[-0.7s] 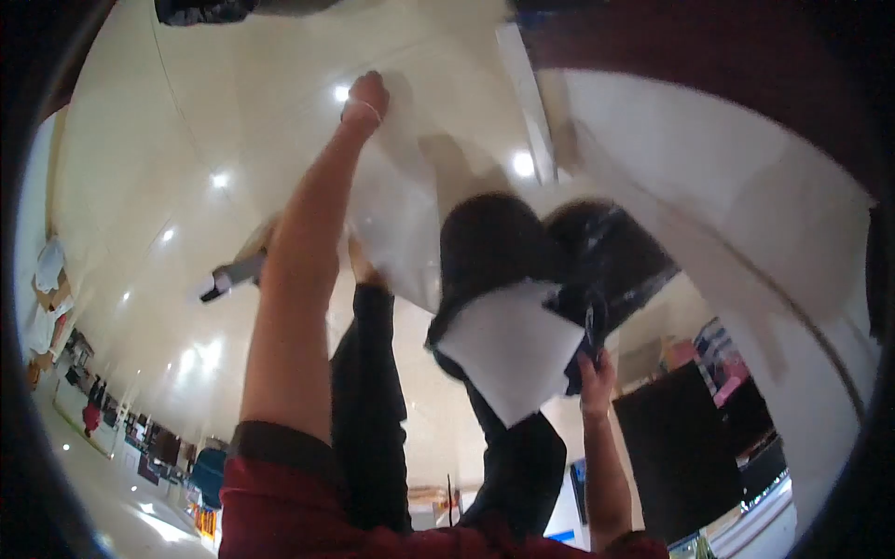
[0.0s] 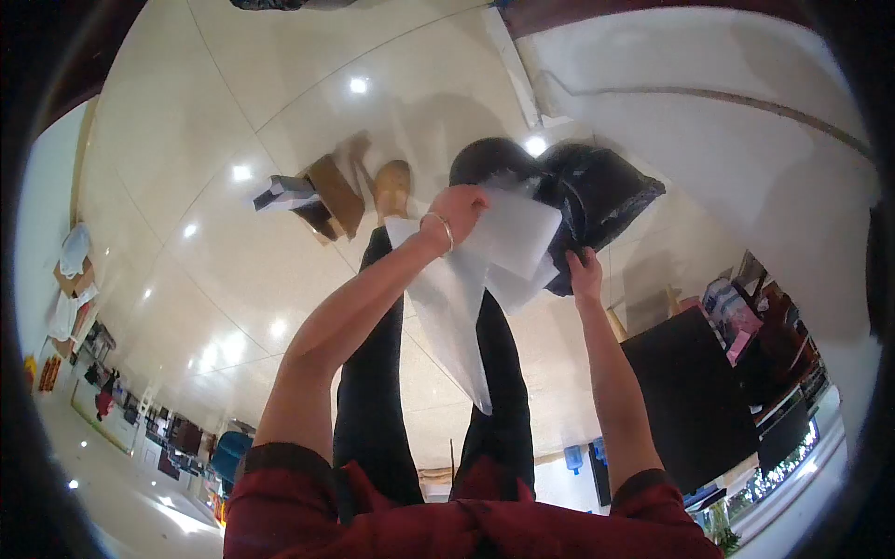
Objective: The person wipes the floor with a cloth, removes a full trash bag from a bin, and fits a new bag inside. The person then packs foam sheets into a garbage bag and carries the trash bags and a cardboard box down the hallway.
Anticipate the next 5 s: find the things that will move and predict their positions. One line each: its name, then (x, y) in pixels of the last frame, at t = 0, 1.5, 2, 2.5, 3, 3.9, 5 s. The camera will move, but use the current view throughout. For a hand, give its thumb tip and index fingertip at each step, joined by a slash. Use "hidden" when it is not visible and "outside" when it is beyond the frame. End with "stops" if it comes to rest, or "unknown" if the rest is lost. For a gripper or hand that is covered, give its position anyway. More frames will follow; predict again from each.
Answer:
black trash bag with white foam sheets: (496, 189) (526, 244) (557, 323) (622, 416) outside (571, 536) (520, 550)
slim black trash bag: (598, 196) (615, 210) (648, 276) (674, 404) (681, 524) outside outside
translucent plastic sheet: (447, 300) (478, 353) (516, 442) (502, 449) outside outside (520, 547)
dark blue cloth: (562, 274) (565, 314) (577, 392) (581, 475) outside outside outside
left hand: (485, 205)/(486, 201) (471, 266)/(469, 273) (573, 409)/(599, 370) (585, 440)/(589, 430) outside outside (557, 550)/(557, 549)
right hand: (570, 252)/(575, 253) (574, 288)/(571, 281) (581, 368)/(577, 355) (582, 462)/(582, 442) outside outside outside

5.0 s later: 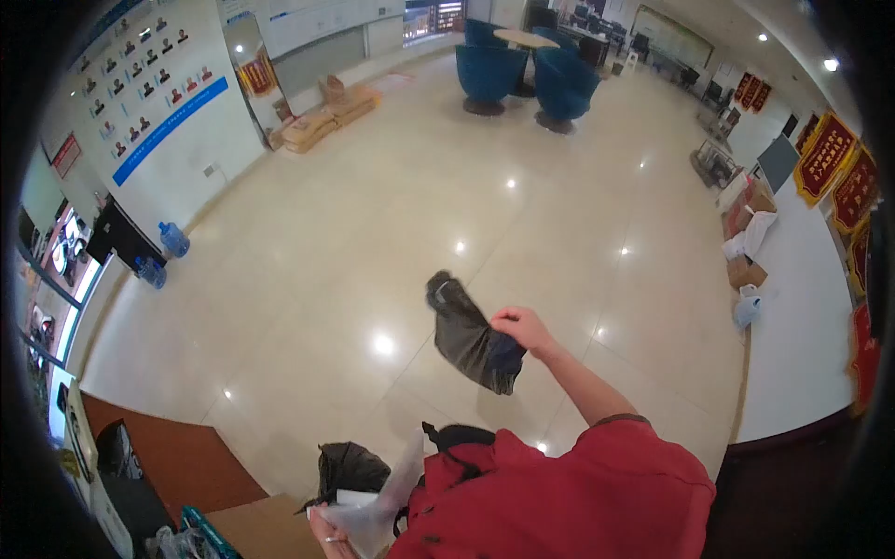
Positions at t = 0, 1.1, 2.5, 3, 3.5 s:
black trash bag with white foam sheets: (350, 475) (264, 382) (149, 332) (104, 330) (87, 360)
slim black trash bag: (464, 331) (344, 213) (145, 224) (97, 259) (60, 296)
translucent plastic sheet: (380, 503) (289, 398) (158, 327) (111, 321) (91, 351)
dark blue cloth: (505, 352) (372, 202) (154, 205) (96, 249) (62, 280)
left hand: (318, 504)/(322, 506) (245, 410)/(247, 410) (146, 347)/(147, 343) (101, 343)/(100, 343) (86, 369)/(85, 368)
right hand: (495, 324)/(493, 324) (369, 180)/(370, 182) (151, 197)/(152, 198) (93, 245)/(94, 246) (59, 276)/(60, 278)

